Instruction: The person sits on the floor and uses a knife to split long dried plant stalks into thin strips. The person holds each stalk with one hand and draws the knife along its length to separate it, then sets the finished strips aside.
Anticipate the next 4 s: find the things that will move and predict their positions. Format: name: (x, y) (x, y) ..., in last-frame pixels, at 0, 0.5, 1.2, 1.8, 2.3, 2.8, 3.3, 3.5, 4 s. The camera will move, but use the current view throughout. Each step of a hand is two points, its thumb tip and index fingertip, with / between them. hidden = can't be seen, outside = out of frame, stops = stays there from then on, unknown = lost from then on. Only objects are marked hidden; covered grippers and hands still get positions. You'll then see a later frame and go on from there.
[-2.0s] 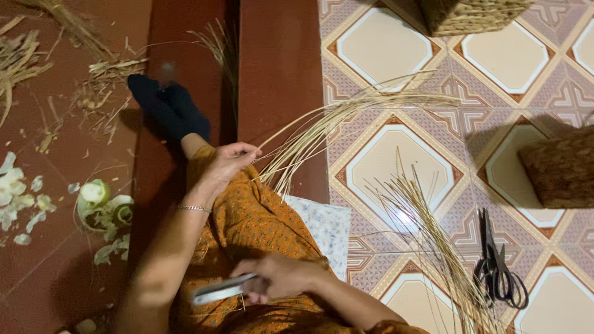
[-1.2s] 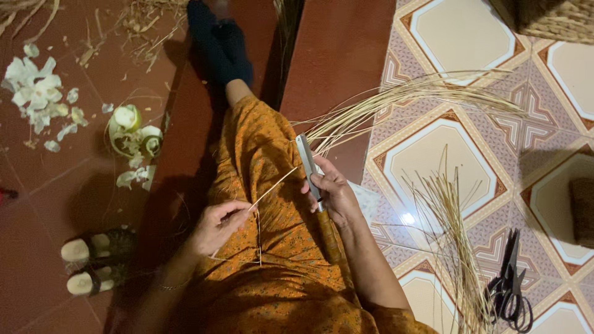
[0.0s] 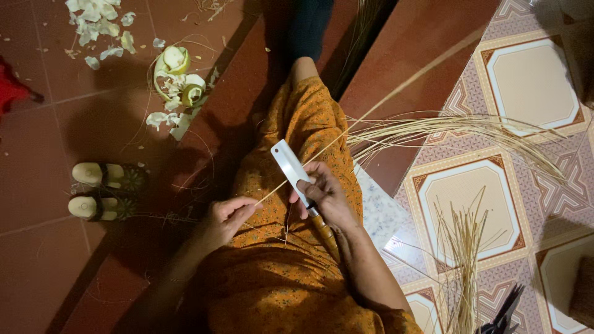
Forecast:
wooden-handled knife: (308, 199) (291, 207) (324, 191) (313, 201) (346, 187) (394, 176) (390, 176) (385, 182) (351, 189)
long dried plant stalk: (336, 139) (301, 162) (272, 180) (263, 186) (240, 187) (216, 152) (228, 99) (230, 101) (262, 101)
left hand: (252, 207)/(259, 205) (265, 191)/(269, 184) (246, 195)/(247, 189) (269, 188)/(272, 180) (254, 186)/(256, 182) (230, 155)/(238, 150) (235, 102)/(239, 93) (231, 101)/(235, 86) (259, 119)/(254, 96)
right hand: (301, 182)/(301, 173) (285, 190)/(285, 180) (318, 168)/(318, 156) (307, 181)/(306, 169) (344, 163)/(345, 152) (402, 153)/(402, 150) (403, 153)/(403, 150) (398, 154)/(395, 152) (352, 163)/(350, 145)

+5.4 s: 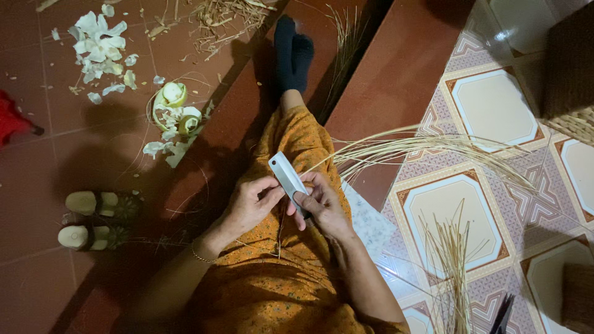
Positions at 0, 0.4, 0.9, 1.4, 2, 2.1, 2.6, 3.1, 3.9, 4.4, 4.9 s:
wooden-handled knife: (304, 208) (319, 199) (314, 204) (309, 208) (319, 197) (322, 197) (325, 196) (330, 195) (317, 208) (330, 201) (326, 199)
long dried plant stalk: (320, 163) (327, 169) (322, 175) (321, 174) (311, 183) (309, 183) (300, 189) (296, 188) (293, 201) (281, 209) (271, 215)
left hand: (284, 188)/(282, 192) (285, 191)/(286, 190) (282, 194)/(282, 192) (280, 194)/(280, 193) (277, 200)/(279, 200) (276, 201)/(278, 201) (266, 206)/(269, 207) (260, 207)/(264, 205) (284, 211)/(286, 211) (267, 219)/(268, 219) (254, 229)/(256, 230)
right hand: (297, 192)/(296, 182) (313, 185)/(315, 179) (307, 192)/(305, 182) (301, 197)/(298, 185) (316, 186)/(319, 182) (318, 185)/(323, 182) (325, 183)/(329, 181) (327, 181)/(332, 180) (313, 195)/(315, 191) (326, 187)/(330, 186) (324, 187)/(327, 185)

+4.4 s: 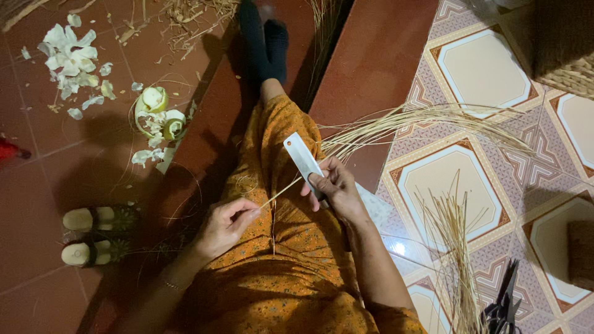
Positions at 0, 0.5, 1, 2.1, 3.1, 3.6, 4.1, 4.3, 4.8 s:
wooden-handled knife: (317, 187) (314, 186) (322, 180) (365, 153) (296, 177) (323, 174) (292, 211) (283, 209) (311, 179)
long dried plant stalk: (269, 201) (260, 209) (246, 219) (201, 232) (244, 202) (234, 187) (260, 155) (270, 157) (273, 168)
left hand: (257, 213)/(258, 213) (245, 225)/(248, 225) (235, 231)/(236, 232) (194, 241)/(195, 241) (226, 222)/(226, 224) (217, 207)/(218, 208) (239, 190)/(242, 188) (248, 195)/(251, 191) (248, 200)/(250, 198)
right hand: (311, 174)/(315, 172) (309, 173)/(312, 171) (319, 165)/(323, 164) (362, 133)/(363, 131) (288, 176)/(285, 149) (319, 164)/(328, 126) (284, 204)/(283, 165) (275, 211)/(272, 164) (307, 170)/(308, 145)

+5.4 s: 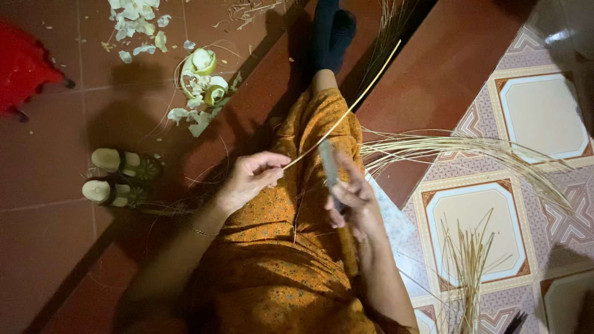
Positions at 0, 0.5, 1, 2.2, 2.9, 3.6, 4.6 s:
wooden-handled knife: (337, 202) (349, 198) (375, 193) (361, 192) (362, 213) (370, 202) (425, 227)
long dried plant stalk: (311, 150) (358, 154) (343, 158) (328, 163) (333, 159) (331, 166) (395, 176)
left hand: (281, 173)/(287, 162) (272, 187)/(277, 179) (259, 201)/(261, 203) (243, 215)/(247, 218) (247, 214)/(250, 216) (222, 188)/(224, 190) (265, 164)/(267, 160)
right hand: (337, 184)/(342, 152) (350, 177)/(347, 150) (381, 174)/(378, 143) (364, 177)/(372, 154) (360, 186)/(359, 165) (376, 186)/(379, 161) (443, 208)/(449, 182)

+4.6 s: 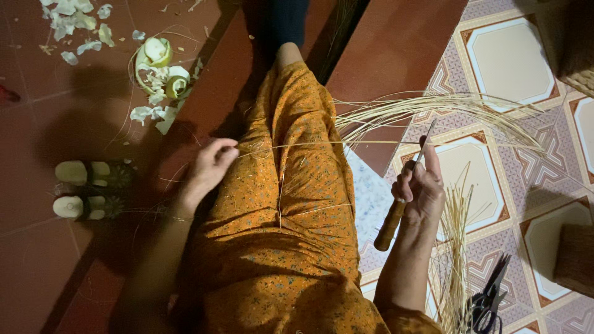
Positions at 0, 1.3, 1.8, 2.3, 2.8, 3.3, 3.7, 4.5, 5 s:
wooden-handled knife: (406, 187) (463, 306) (467, 331) (433, 302) (405, 263) (385, 230) (333, 214) (332, 207) (336, 197)
long dried plant stalk: (371, 142) (515, 235) hidden hidden hidden hidden hidden hidden hidden
long dried plant stalk: hidden hidden hidden hidden hidden (430, 149) (408, 151) (383, 157) (359, 164)
left hand: (239, 150)/(241, 145) (209, 161)/(209, 153) (292, 129)/(293, 126) (339, 135)/(353, 129) (353, 130)/(358, 125) (344, 144)/(344, 146) (301, 183)/(302, 187) (270, 208)/(272, 214) (226, 221)/(226, 228)
right hand: (420, 166)/(423, 139) (540, 309)/(561, 296) outside (464, 294)/(462, 287) (428, 248)/(428, 235) (394, 211)/(390, 191) (330, 197)/(323, 180) (330, 193)/(328, 189) (336, 186)/(334, 183)

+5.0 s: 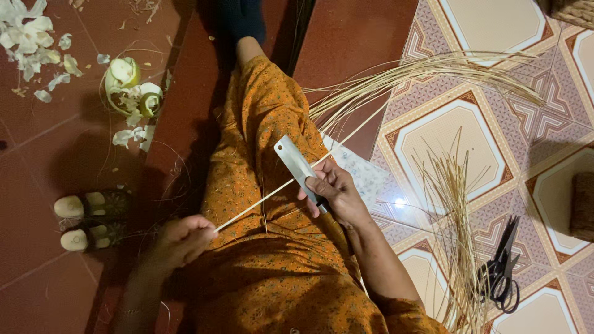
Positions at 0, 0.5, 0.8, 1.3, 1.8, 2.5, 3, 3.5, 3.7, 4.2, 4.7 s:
wooden-handled knife: (314, 190) (318, 182) (307, 184) (287, 195) (299, 188) (306, 178) (292, 197) (301, 185) (307, 178) (342, 161) (304, 185)
long dried plant stalk: (334, 150) (315, 158) (314, 156) (300, 159) (273, 182) (254, 191) (235, 210) (216, 227) (204, 231) (183, 237) (202, 218)
left hand: (211, 233)/(213, 239) (170, 243)/(174, 247) (183, 228)/(191, 225) (265, 192)/(266, 192) (234, 210)/(233, 211) (222, 217)/(225, 215) (250, 202)/(252, 202) (232, 217)/(233, 219) (221, 222)/(221, 222) (197, 227)/(199, 228) (228, 203)/(231, 200)
right hand: (310, 178)/(310, 175) (315, 168)/(315, 165) (303, 172)/(305, 170) (282, 186)/(283, 181) (294, 177)/(297, 173) (304, 166)/(307, 162) (286, 183)/(288, 175) (298, 176)/(299, 169) (301, 171)/(303, 164) (338, 144)/(339, 137) (300, 167)/(294, 147)

